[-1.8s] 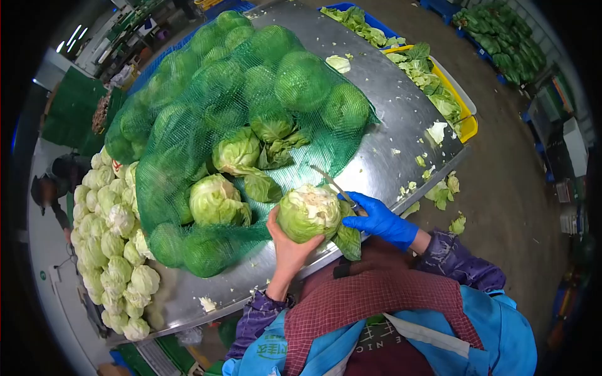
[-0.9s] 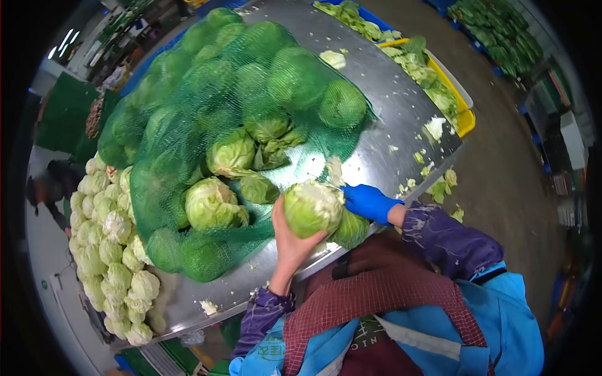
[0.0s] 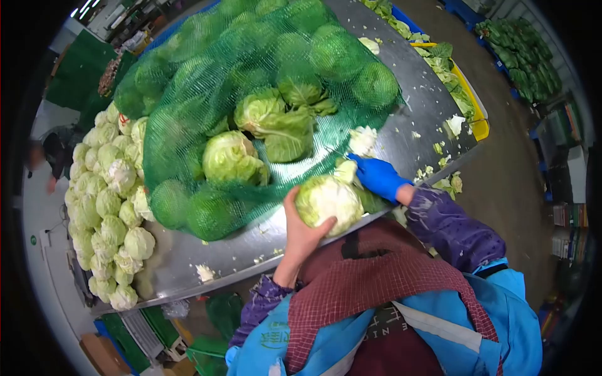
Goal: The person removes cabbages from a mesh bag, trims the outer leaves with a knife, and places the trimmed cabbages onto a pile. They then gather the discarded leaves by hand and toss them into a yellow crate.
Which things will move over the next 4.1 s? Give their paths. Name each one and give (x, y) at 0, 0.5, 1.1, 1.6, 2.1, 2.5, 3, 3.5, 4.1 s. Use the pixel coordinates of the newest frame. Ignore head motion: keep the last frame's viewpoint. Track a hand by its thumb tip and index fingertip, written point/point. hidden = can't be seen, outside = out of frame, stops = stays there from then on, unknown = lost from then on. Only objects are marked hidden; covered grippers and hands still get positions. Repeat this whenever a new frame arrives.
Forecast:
pale green cabbage: (328, 204) (322, 198) (328, 198) (332, 200) (336, 182) (335, 189) (333, 190) (334, 186) (338, 186)
curved knife: (333, 176) (311, 187) (315, 163) (327, 158) (334, 156) (346, 137) (337, 137) (326, 138) (385, 132)
left hand: (330, 219)/(294, 190) (326, 205)/(297, 184) (326, 208)/(297, 178) (326, 209)/(309, 167) (342, 200)/(309, 161) (336, 213)/(312, 170) (341, 212)/(305, 175) (340, 207)/(305, 168) (338, 205)/(312, 172)
right hand: (358, 170)/(346, 155) (341, 190)/(316, 178) (328, 169)/(318, 153) (341, 183)/(337, 153) (356, 173)/(344, 151) (354, 157)/(353, 141) (377, 166)/(377, 145) (338, 158)/(334, 135) (381, 154)/(389, 134)

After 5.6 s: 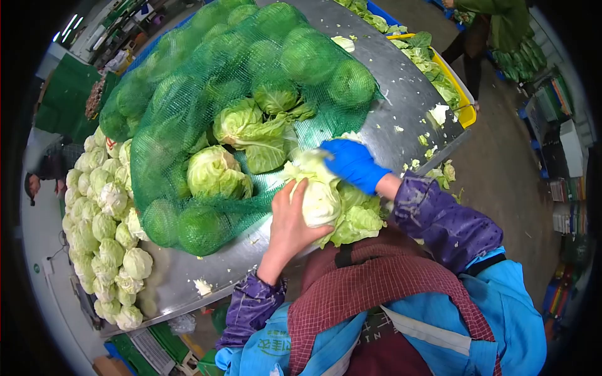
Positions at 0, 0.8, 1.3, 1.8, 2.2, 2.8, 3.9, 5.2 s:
pale green cabbage: (315, 200) (316, 181) (322, 179) (324, 191) (311, 196) (319, 179) (306, 208) (281, 305)
curved knife: hidden hidden hidden (360, 130) (362, 124) (366, 109) hidden hidden
left hand: (327, 227)/(302, 181) (333, 203)/(289, 172) (339, 190)/(296, 165) (340, 211)/(297, 186) (316, 196)/(283, 187) (336, 196)/(304, 166) (308, 215)/(278, 192) (282, 326)/(269, 309)
right hand: (322, 160)/(320, 149) (337, 181)/(320, 155) (336, 165)/(311, 153) (357, 146)/(360, 140) (363, 153)/(366, 140) (375, 125)/(368, 115) (312, 161)/(315, 155) (271, 301)/(259, 296)

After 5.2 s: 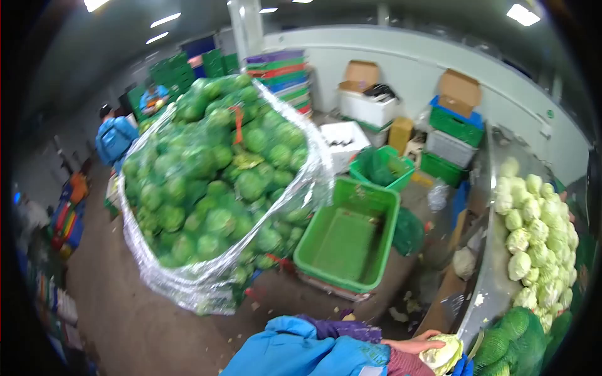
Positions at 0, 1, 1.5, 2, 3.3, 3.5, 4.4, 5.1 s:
pale green cabbage: (441, 353) (443, 360) (464, 348) (475, 361) (476, 360) (474, 364) (451, 348) (423, 338)
curved knife: hidden hidden hidden outside outside outside (487, 344) (455, 343)
left hand: (443, 345)/(441, 335) (447, 347)/(447, 343) (443, 366)/(461, 338) (466, 341)/(474, 361) (471, 349)/(474, 354) (472, 340)/(475, 356) (442, 331)/(451, 340) (411, 321)/(428, 327)
right hand: (458, 363)/(462, 355) (471, 373)/(468, 375) outside outside outside outside/(492, 371) (469, 356)/(474, 350) (443, 354)/(448, 356)

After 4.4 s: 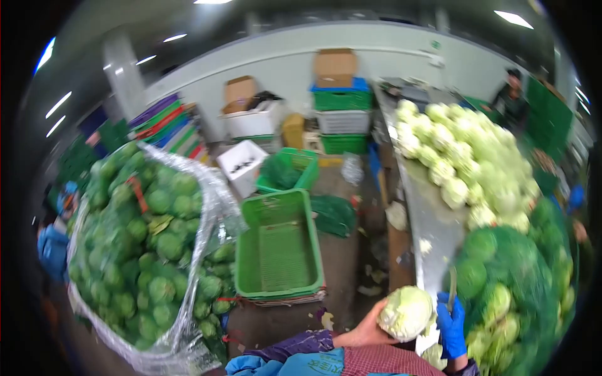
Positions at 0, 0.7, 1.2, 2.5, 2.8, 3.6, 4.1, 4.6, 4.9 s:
pale green cabbage: (406, 313) (369, 316) (376, 312) (383, 313) (385, 312) (413, 285) (431, 206) (453, 203) (453, 203)
curved knife: (452, 287) (424, 297) (424, 296) (424, 298) (423, 298) (424, 306) (429, 337) outside outside
bunch of loose cabbage leaves: (459, 372) (459, 372) (459, 372) (459, 372) (459, 372) (459, 372) (459, 372) outside hidden
left hand: (389, 300)/(409, 302) (351, 305)/(372, 302) (358, 300)/(378, 299) (368, 300)/(388, 300) (371, 299)/(390, 299) (398, 269)/(413, 278) (421, 194)/(429, 201) (455, 197)/(455, 204) (505, 291)/(503, 293)
right hand: (439, 307)/(442, 297) (418, 312)/(426, 310) (418, 312)/(427, 313) (418, 312)/(427, 316) (419, 312)/(427, 316) (420, 311)/(423, 309) (424, 343)/(429, 339) outside/(437, 375) outside

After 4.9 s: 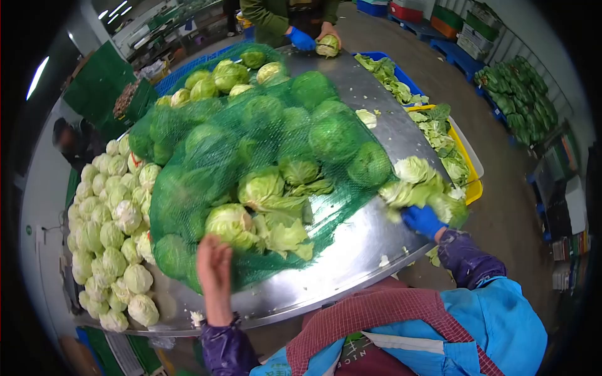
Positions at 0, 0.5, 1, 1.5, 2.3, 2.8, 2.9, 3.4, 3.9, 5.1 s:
curved knife: (366, 231) (421, 199) (413, 194) (417, 189) (369, 151) (378, 179) (383, 187) (394, 193) (361, 205) (364, 194)
leafy green cabbage: (333, 137) (333, 137) (332, 141) (337, 203) (315, 201) (320, 220) (338, 221) (377, 192) (353, 208) (352, 236)
bunch of loose cabbage leaves: (423, 193) (438, 173) stops
left hand: (206, 245)/(211, 234) (304, 152)/(296, 132) (332, 147)/(324, 124) (335, 226)/(308, 209) (314, 198)/(287, 209) (318, 234)/(291, 214) (335, 242)/(306, 215) (387, 208)/(361, 174) (357, 220)/(326, 197) (350, 242)/(315, 228)
right hand: (404, 216)/(403, 206) (422, 208)/(421, 205) (419, 208)/(419, 208) (416, 206)/(413, 202) (365, 165)/(365, 166) (382, 202)/(375, 189) (388, 210)/(381, 195) (402, 214)/(394, 200) (385, 224)/(376, 209) (374, 210)/(369, 196)

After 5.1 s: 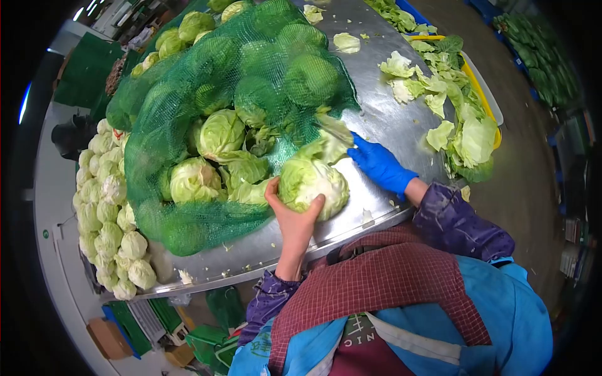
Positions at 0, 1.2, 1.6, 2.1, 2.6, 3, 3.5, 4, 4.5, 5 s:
curved knife: (337, 133) (324, 154) (331, 158) (339, 163) (363, 131) (371, 119) (330, 140) (340, 148) (344, 143) hidden
leafy green cabbage: (314, 188) (339, 172) (343, 176) (338, 174) (338, 173) (327, 180) (334, 181) (332, 168) (334, 170) (337, 162)
left hand: (314, 195)/(272, 178) (351, 193)/(309, 158) (355, 196)/(312, 162) (356, 194)/(308, 166) (353, 194)/(307, 167) (336, 198)/(294, 171) (330, 199)/(308, 159) (346, 186)/(300, 163) (348, 193)/(305, 158) (349, 186)/(303, 149)
right hand: (348, 154)/(346, 135) (358, 174)/(337, 151) (344, 142)/(338, 128) (361, 174)/(349, 151) (361, 162)/(361, 146) (377, 146)/(381, 139) (341, 176)/(334, 142) (345, 179)/(348, 146) (362, 170)/(353, 144) (358, 156)/(338, 131)

